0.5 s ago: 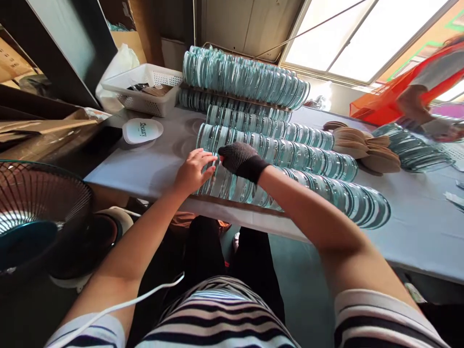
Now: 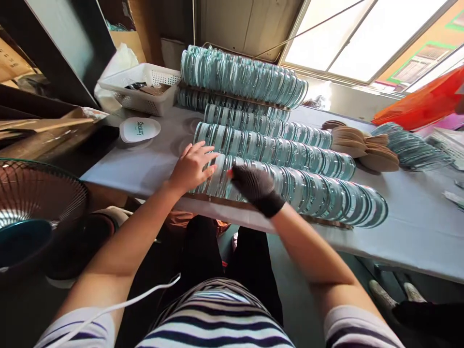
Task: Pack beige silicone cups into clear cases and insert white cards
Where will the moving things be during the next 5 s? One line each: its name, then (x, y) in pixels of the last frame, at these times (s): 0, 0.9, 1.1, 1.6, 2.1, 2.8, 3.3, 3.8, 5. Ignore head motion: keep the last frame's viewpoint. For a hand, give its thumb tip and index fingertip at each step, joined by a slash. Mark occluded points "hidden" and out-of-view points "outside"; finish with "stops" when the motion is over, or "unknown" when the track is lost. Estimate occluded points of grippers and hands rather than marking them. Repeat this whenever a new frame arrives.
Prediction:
left hand: (216, 167)/(220, 157) (224, 172)/(228, 160) (237, 175)/(241, 161) (250, 178)/(250, 164) (249, 178)/(249, 164) (270, 182)/(272, 168) (271, 183)/(272, 170) (269, 183)/(271, 170) (289, 196)/(292, 175)
right hand: (229, 173)/(231, 176) (227, 212)/(228, 211) (250, 181)/(250, 182) (253, 165)/(252, 166) (258, 162)/(257, 161) (279, 167)/(276, 168) (273, 175)/(272, 174) (270, 167)/(269, 166) (290, 171)/(286, 170)

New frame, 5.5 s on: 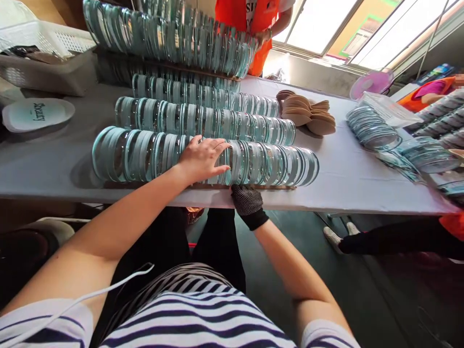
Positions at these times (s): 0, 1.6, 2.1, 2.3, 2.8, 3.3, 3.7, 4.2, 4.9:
row of clear cases on a cardboard strip: (209, 161) (209, 161) (219, 164) (194, 158) (171, 157) stops
left hand: (228, 167)/(230, 145) (118, 147)/(94, 123) (78, 155)/(108, 153) (58, 153)/(88, 150) (172, 142)/(176, 123) (234, 156)/(233, 140) (234, 155)/(234, 141) (234, 153)/(237, 137) (253, 164)/(254, 145)
right hand: (234, 187)/(233, 187) (331, 164)/(319, 159) unknown

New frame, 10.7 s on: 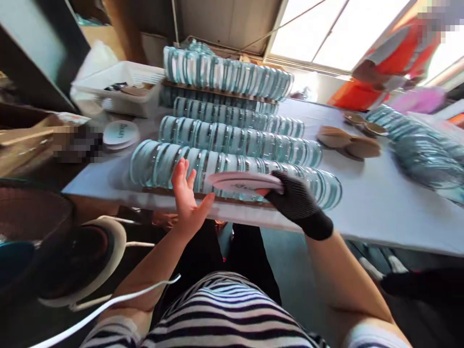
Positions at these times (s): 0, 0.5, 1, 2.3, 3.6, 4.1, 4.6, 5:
stack of white printed cards: (245, 183) (245, 207) (256, 221) (260, 223) (296, 233) (298, 214) (286, 201) (366, 151)
white printed card: hidden hidden hidden hidden hidden hidden (384, 218) (364, 223)
left hand: (214, 193)/(183, 165) (241, 206)/(245, 194) (254, 223)/(250, 213) (256, 233)/(254, 227) (295, 238)/(289, 221) (297, 224)/(288, 214) (288, 213)/(277, 202) (361, 161)/(353, 155)
right hand: (257, 190)/(258, 183) (249, 210)/(246, 196) (271, 213)/(265, 207) (275, 227)/(265, 219) (316, 226)/(293, 214) (328, 226)/(327, 210) (370, 229)/(361, 226) (374, 238)/(368, 239)

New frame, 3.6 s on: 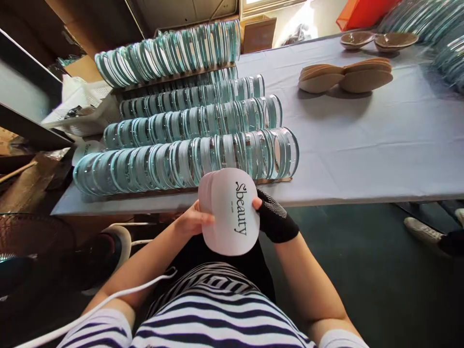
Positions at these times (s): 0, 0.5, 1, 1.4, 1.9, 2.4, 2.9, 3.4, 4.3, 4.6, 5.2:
stack of white printed cards: (230, 211) (238, 188) (219, 178) (285, 88) (281, 108) (280, 112) (281, 108) (258, 112) (255, 104) (246, 101) (247, 105)
white printed card: hidden hidden (337, 168) (319, 181) (293, 170) (290, 163) hidden hidden hidden hidden hidden
white printed card: hidden hidden hidden hidden hidden hidden hidden (275, 109) (398, 84) (287, 199) (265, 166)
left hand: (215, 217)/(228, 198) (233, 200)/(233, 192) (216, 191)/(215, 181) (281, 104)/(277, 99) (280, 116)/(278, 107) (283, 116)/(280, 104) (283, 116)/(283, 108) (263, 129)/(263, 123) (255, 119)/(252, 116) (249, 109)/(242, 103) (251, 114)/(248, 105)
right hand: (250, 198)/(236, 190) (269, 195)/(277, 175) (317, 186)/(319, 185) (325, 197)/(329, 199) (303, 176)/(308, 173) (289, 167)/(289, 170) (297, 154)/(294, 160) unknown

